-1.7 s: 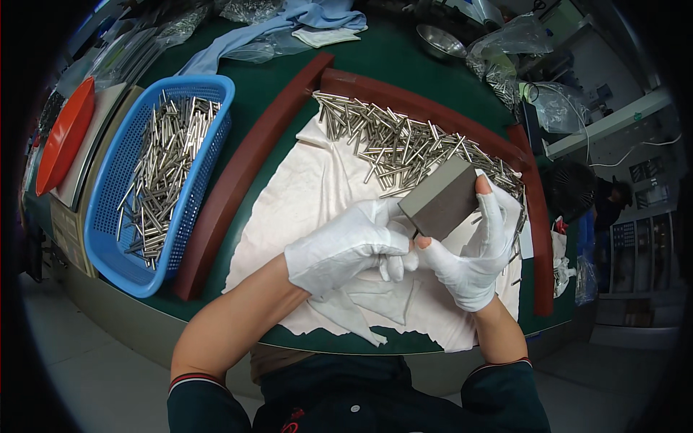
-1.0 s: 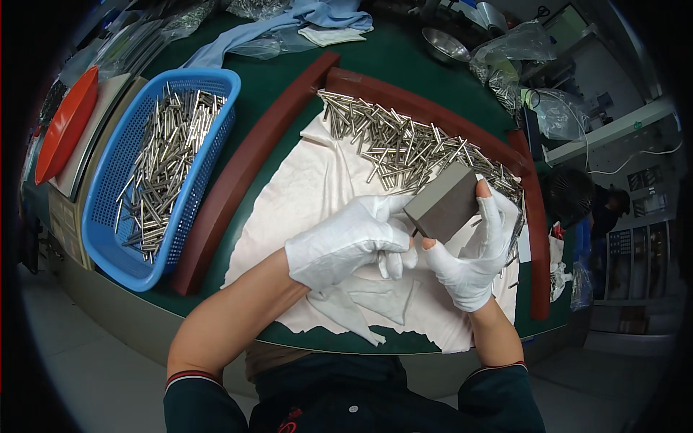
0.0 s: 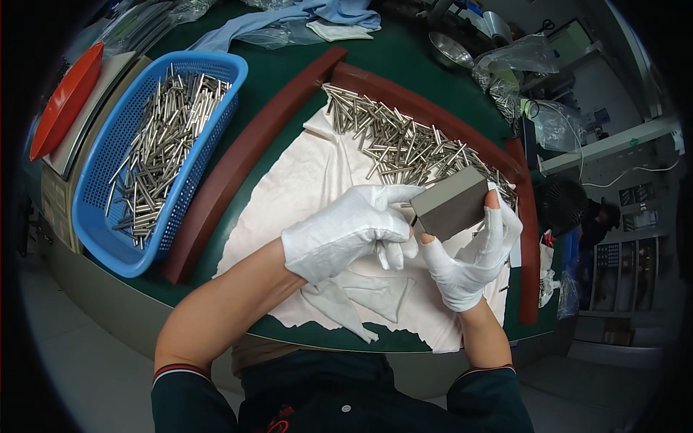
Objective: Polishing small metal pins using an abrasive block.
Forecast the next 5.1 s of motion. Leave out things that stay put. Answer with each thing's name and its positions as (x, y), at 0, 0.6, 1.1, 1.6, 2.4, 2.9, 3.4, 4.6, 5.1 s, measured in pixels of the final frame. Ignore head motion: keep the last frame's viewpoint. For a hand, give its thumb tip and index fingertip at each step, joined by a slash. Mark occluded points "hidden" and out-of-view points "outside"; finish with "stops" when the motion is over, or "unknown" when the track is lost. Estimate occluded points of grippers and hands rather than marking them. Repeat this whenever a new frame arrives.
grey abrasive block: (450, 204) (461, 207) (460, 210) (463, 211) (461, 198) (455, 200) (455, 204) (450, 210) (450, 208)
right hand: (419, 238)/(491, 189) (418, 236)/(500, 208) (418, 233)/(504, 211) (419, 234)/(509, 212) (422, 234)/(499, 192) (420, 234)/(500, 187) (421, 237)/(494, 189) (414, 237)/(492, 204) (414, 235)/(488, 195)

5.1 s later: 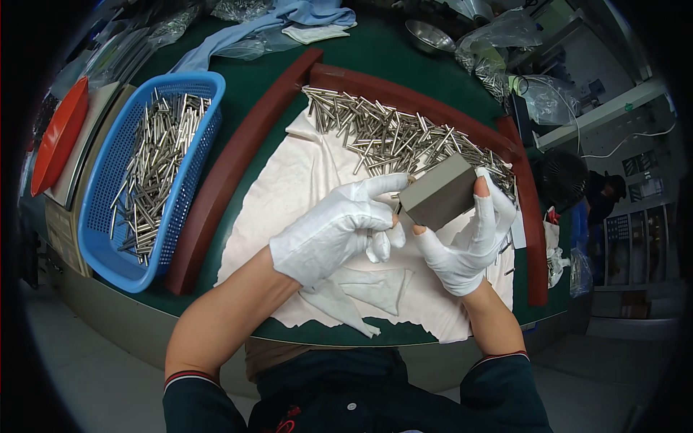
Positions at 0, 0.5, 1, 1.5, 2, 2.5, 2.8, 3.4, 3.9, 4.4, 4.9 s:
grey abrasive block: (440, 193) (453, 176) (433, 190) (428, 186) (430, 184) (426, 186) (426, 187) (423, 195) (429, 191) (440, 186) (435, 190)
small metal pin: (400, 206) (394, 200) (384, 209) (385, 203) (387, 203) (386, 209) (388, 212) (387, 220) (390, 213) (393, 186) (395, 212)
left hand: (397, 213)/(407, 192) (372, 210)/(404, 183) (375, 211)/(398, 177) (384, 208)/(388, 171) (382, 210)/(393, 174) (383, 220)/(390, 181) (385, 224)/(397, 186) (387, 231)/(396, 197) (395, 220)/(397, 182) (386, 209)/(387, 171) (399, 223)/(398, 174)
right hand: (408, 224)/(476, 174) (437, 201)/(479, 158) (414, 225)/(468, 165) (410, 220)/(459, 162) (413, 216)/(461, 161) (413, 223)/(449, 162) (419, 217)/(453, 162) (416, 227)/(445, 167) (417, 221)/(463, 167) (435, 221)/(465, 159) (428, 223)/(464, 161)

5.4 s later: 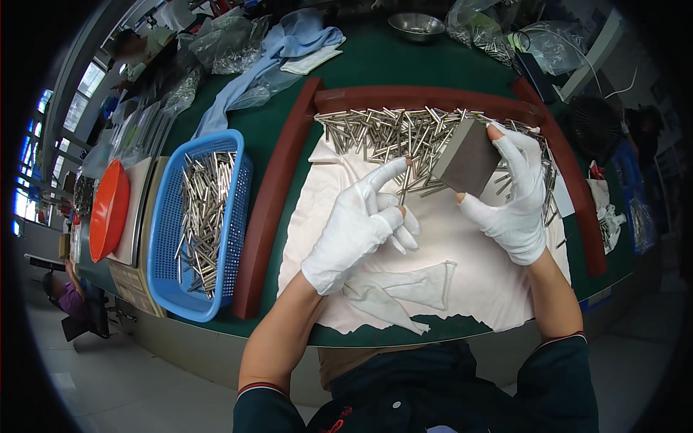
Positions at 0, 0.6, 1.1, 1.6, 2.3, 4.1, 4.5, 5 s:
grey abrasive block: (468, 159) (448, 181) (468, 161) (510, 132) (525, 108) (507, 131) (491, 142) (481, 148)
small metal pin: (405, 184) (416, 192) (403, 179) (334, 189) hidden hidden hidden hidden
small metal pin: hidden hidden hidden hidden hidden (380, 163) (356, 177) (362, 182)
left hand: (395, 215)/(395, 168) (414, 222)/(411, 172) (395, 212)/(394, 156) (310, 193)/(322, 180) (183, 236)/(183, 229) (379, 174)/(382, 168) (354, 198)/(346, 184) (360, 201)/(356, 180)
right hand: (465, 196)/(488, 128) (445, 216)/(476, 155) (455, 194)/(494, 134) (493, 160)/(538, 114) (536, 119)/(531, 108) (516, 133)/(517, 121) (500, 142)/(498, 132) (477, 166)/(496, 130)

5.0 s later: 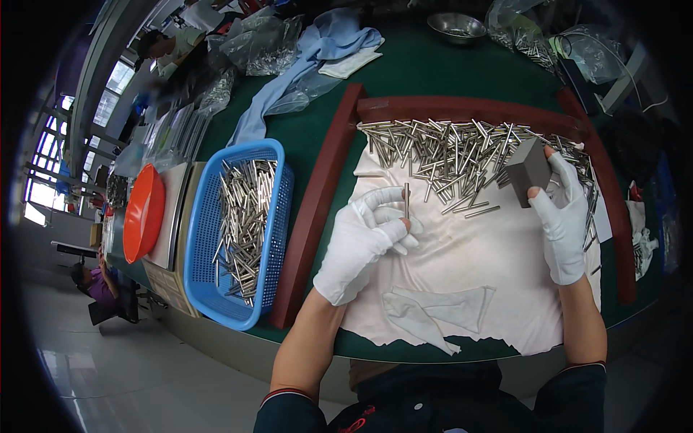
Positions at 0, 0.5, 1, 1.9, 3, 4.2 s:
grey abrasive block: (527, 170) (477, 213) (474, 215) (470, 219) (477, 218) (490, 209)
small metal pin: (407, 201) (445, 229) (446, 246) (456, 258) (449, 249) (462, 246)
left hand: (405, 222)/(400, 198) (443, 251)/(442, 205) (447, 256)/(452, 210) (456, 264)/(459, 224) (449, 264)/(462, 221) (455, 264)/(471, 217)
right hand: (523, 191)/(542, 151) (476, 249)/(495, 180) (474, 253)/(492, 182) (470, 255)/(493, 183) (473, 256)/(495, 186) (477, 250)/(516, 187)

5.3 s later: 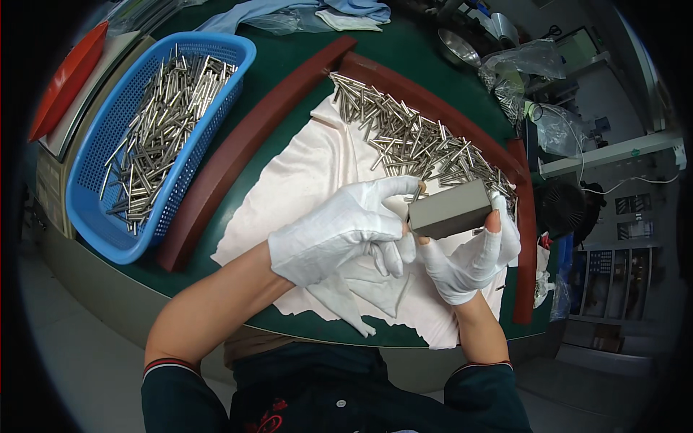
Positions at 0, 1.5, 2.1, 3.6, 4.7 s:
small metal pin: (414, 202) (410, 220) (412, 207) (404, 223) (397, 225)
left hand: (402, 235)/(414, 195) (406, 234)/(421, 199) (399, 233)/(416, 196) (402, 239)/(419, 211) (390, 219)/(402, 203)
right hand: (416, 231)/(495, 210) (419, 233)/(487, 184) (415, 239)/(483, 190) stops

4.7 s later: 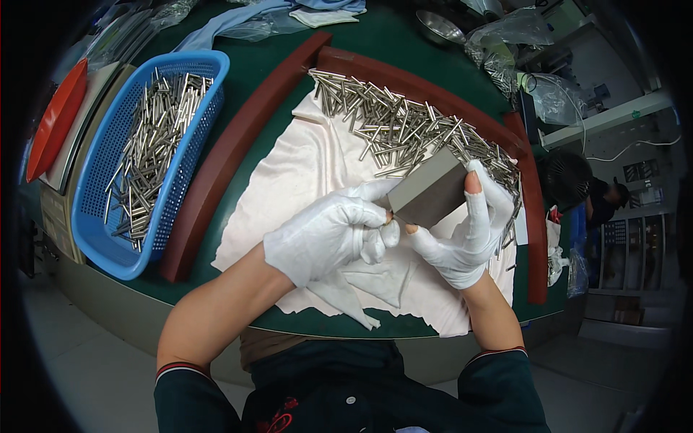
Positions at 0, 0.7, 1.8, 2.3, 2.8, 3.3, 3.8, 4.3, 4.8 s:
grey abrasive block: (429, 189) (432, 183) (419, 180) (424, 182) (419, 183) (419, 188) (417, 191) (417, 188) (441, 182)
small metal pin: (391, 213) (384, 204) (385, 207) (385, 208) (383, 212) (384, 216) (381, 218) (383, 216) (380, 179)
left hand: (380, 208)/(396, 190) (367, 216)/(398, 176) (380, 217)/(401, 176) (384, 215)/(402, 176) (380, 222)/(392, 180) (382, 223)/(395, 183) (379, 227)/(395, 194) (388, 220)/(396, 192) (377, 209)/(381, 159)
right hand: (404, 220)/(466, 166) (411, 219)/(465, 158) (406, 219)/(446, 153) (407, 220)/(457, 157) (408, 222)/(449, 157) (407, 223)/(447, 160) (411, 227)/(443, 159) (406, 224)/(448, 162) (420, 215)/(477, 171)

